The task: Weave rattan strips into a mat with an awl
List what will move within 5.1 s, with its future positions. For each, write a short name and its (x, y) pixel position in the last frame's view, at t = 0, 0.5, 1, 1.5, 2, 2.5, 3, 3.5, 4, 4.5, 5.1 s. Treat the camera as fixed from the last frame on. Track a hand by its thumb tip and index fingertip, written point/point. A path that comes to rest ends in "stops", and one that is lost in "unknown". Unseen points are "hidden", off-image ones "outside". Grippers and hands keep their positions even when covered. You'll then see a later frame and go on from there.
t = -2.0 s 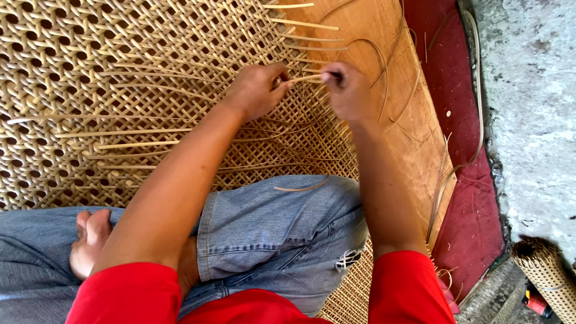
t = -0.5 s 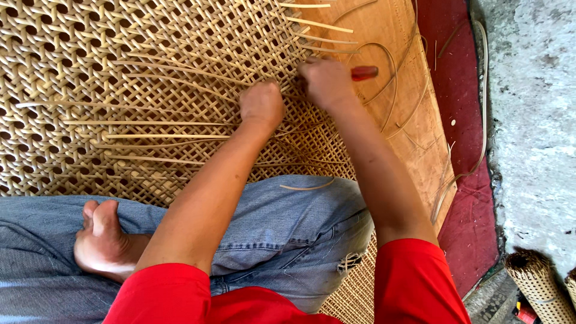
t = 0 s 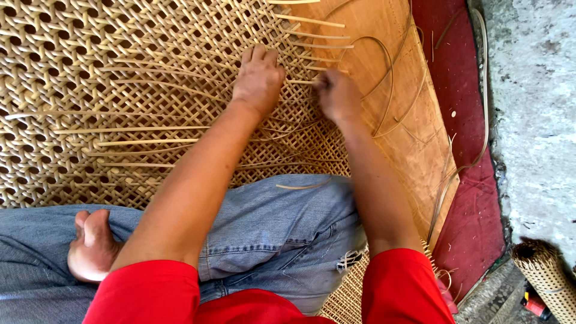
red-handled awl: (340, 69) (325, 72) (311, 75) (368, 105) (369, 88) (365, 117) (372, 118) (378, 119) (381, 100) (374, 96) (377, 111)
thin rattan strip: (301, 82) (319, 76) (290, 89) (299, 127) (297, 126) (308, 83) (330, 85) (319, 79) (311, 106) (311, 106) (317, 93)
left hand: (273, 87)/(273, 86) (309, 88)/(305, 84) (281, 96)/(278, 93) (282, 91)/(280, 95) (281, 90)/(280, 90) (298, 85)/(295, 84) (293, 84)/(291, 86) (312, 86)/(309, 85) (303, 86)/(294, 91) (307, 88)/(298, 92) (297, 86)/(299, 87)
right hand: (314, 82)/(317, 87) (338, 71)/(341, 72) (296, 87)/(308, 88) (305, 80)/(319, 81) (307, 82)/(319, 72) (309, 88)/(320, 81) (360, 84)/(355, 84) (326, 82)/(338, 88) (324, 85)/(334, 86) (319, 89)/(328, 89) (328, 81)/(328, 88)

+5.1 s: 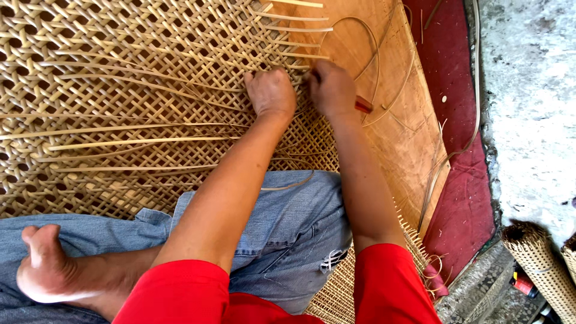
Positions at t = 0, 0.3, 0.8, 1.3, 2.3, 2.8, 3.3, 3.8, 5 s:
red-handled awl: (362, 104) (367, 96) (314, 75) (357, 76) hidden hidden hidden (110, 101) hidden
thin rattan strip: (300, 86) (301, 84) (301, 74) (324, 74) (315, 85) stops
thin rattan strip: hidden hidden hidden (122, 93) (122, 93) (40, 83) (15, 71) outside outside
left hand: (276, 79)/(279, 80) (279, 85)/(282, 90) (288, 78)/(286, 83) (251, 101)/(241, 76) (113, 132)/(84, 66) (95, 148)/(62, 92) (74, 98)/(57, 80) (55, 97)/(53, 88) (43, 71)/(47, 77)
right hand: (309, 73)/(310, 81) (311, 76)/(316, 78) (303, 79)/(306, 72) (348, 79)/(351, 83) (336, 64)/(337, 57) (121, 69)/(128, 58) (105, 74)/(115, 66) (86, 102)/(70, 89) (78, 79)/(87, 71)

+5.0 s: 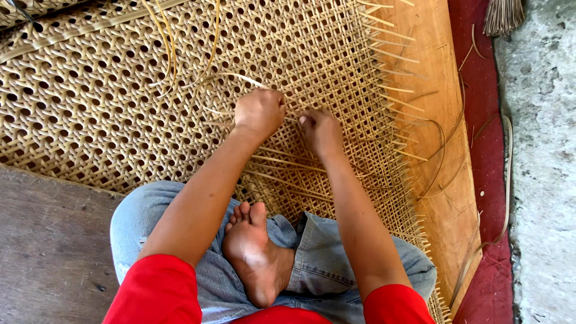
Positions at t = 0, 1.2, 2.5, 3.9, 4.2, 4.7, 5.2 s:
thin rattan strip: (236, 76) (262, 80) (272, 73) (271, 90) (273, 91) (269, 92) (279, 91)
left hand: (283, 110)/(280, 113) (268, 118)/(262, 118) (275, 113)/(282, 101) (278, 122)/(272, 124) (278, 120)/(275, 123) (285, 117)/(285, 122) (281, 119)/(283, 128)
right hand: (301, 119)/(303, 115) (321, 104)/(314, 112) (302, 121)/(311, 124) (318, 113)/(317, 113) (312, 113)/(316, 115) (319, 113)/(321, 114) (319, 111)/(315, 112)

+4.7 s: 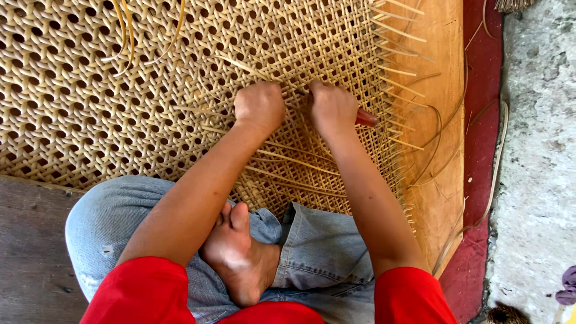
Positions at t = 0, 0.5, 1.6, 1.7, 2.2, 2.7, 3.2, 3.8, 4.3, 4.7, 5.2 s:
red-handled awl: (364, 118) (364, 109) (468, 179) (459, 178) (412, 160) (341, 132) hidden hidden (382, 171) (356, 119) (325, 96)
thin rattan strip: (255, 71) (267, 70) (374, 133) (373, 132) (348, 118) (314, 106) (340, 110) (303, 100) (351, 119) (308, 93) (286, 86)
left hand: (273, 101)/(273, 107) (270, 104)/(271, 113) (272, 96)/(280, 88) (281, 103)/(284, 95) (285, 117)/(286, 93) (278, 116)/(284, 96) (270, 107)/(270, 95) (278, 103)/(278, 85) (322, 115)/(315, 114) (276, 112)/(270, 112) (291, 107)/(280, 109)
right hand: (312, 98)/(315, 99) (312, 95)/(308, 97) (452, 169)/(452, 170) (449, 169)/(454, 178) (421, 130)/(443, 134) (325, 127)/(335, 120) (292, 141)/(295, 129) (315, 106)/(320, 96) (379, 131)/(379, 130) (341, 115)/(339, 115) (304, 107)/(306, 109)

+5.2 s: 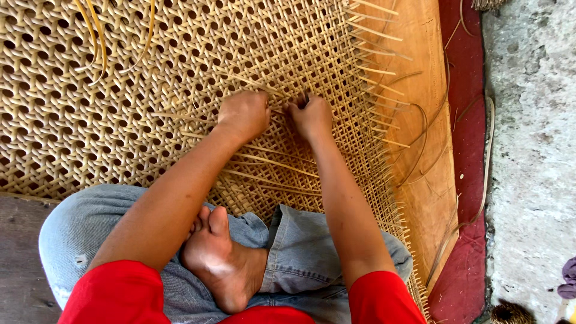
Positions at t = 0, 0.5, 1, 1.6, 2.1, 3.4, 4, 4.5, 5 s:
red-handled awl: (306, 97) (357, 135) (357, 113) (409, 153) (440, 177) hidden hidden (369, 115) (369, 114)
thin rattan strip: (265, 88) (268, 87) (268, 86) (313, 113) (366, 139) (299, 103) (297, 110) stops
left hand: (273, 110)/(262, 111) (268, 113)/(263, 117) (266, 116)/(262, 117) (273, 103)/(279, 101) (287, 113)/(280, 101) (287, 117)/(275, 113) (274, 117)/(269, 118) (278, 121)/(271, 122) (283, 122)/(274, 123)
right hand: (286, 109)/(289, 110) (299, 97)/(311, 106) (306, 102)/(305, 99) (329, 121)/(333, 126) (435, 170)/(436, 180) (302, 110)/(305, 112) (308, 98)/(321, 110) (316, 109)/(321, 107) (320, 101)/(320, 101)

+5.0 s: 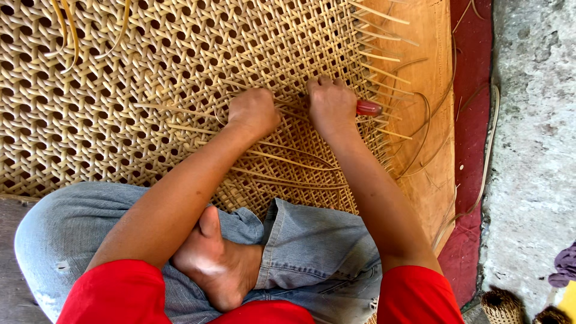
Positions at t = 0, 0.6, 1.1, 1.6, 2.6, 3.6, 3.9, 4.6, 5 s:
red-handled awl: (367, 108) hidden hidden hidden (355, 104) (346, 143) (352, 144) (354, 142) hidden
thin rattan strip: (290, 103) (301, 95) (371, 121) (354, 95) (354, 95) (354, 95) (354, 95) hidden hidden
thin rattan strip: (327, 129) (327, 129) (327, 129) (327, 129) hidden (329, 140) (330, 141) (315, 117) (312, 125)
left hand: (276, 115)/(267, 116) (286, 110)/(277, 109) (295, 90)/(290, 84) (292, 101)/(291, 89) (288, 96)/(284, 92) (308, 135)/(299, 135) (284, 149)/(274, 145) (295, 101)/(288, 103) (290, 109)/(279, 105)
right hand: (316, 92)/(315, 93) (307, 98)/(313, 97) (435, 147)/(434, 152) (396, 117)/(403, 113) (296, 108)/(303, 105) (327, 140)/(323, 136) (338, 146)/(334, 142) (313, 113)/(313, 106) (311, 125)/(312, 116)

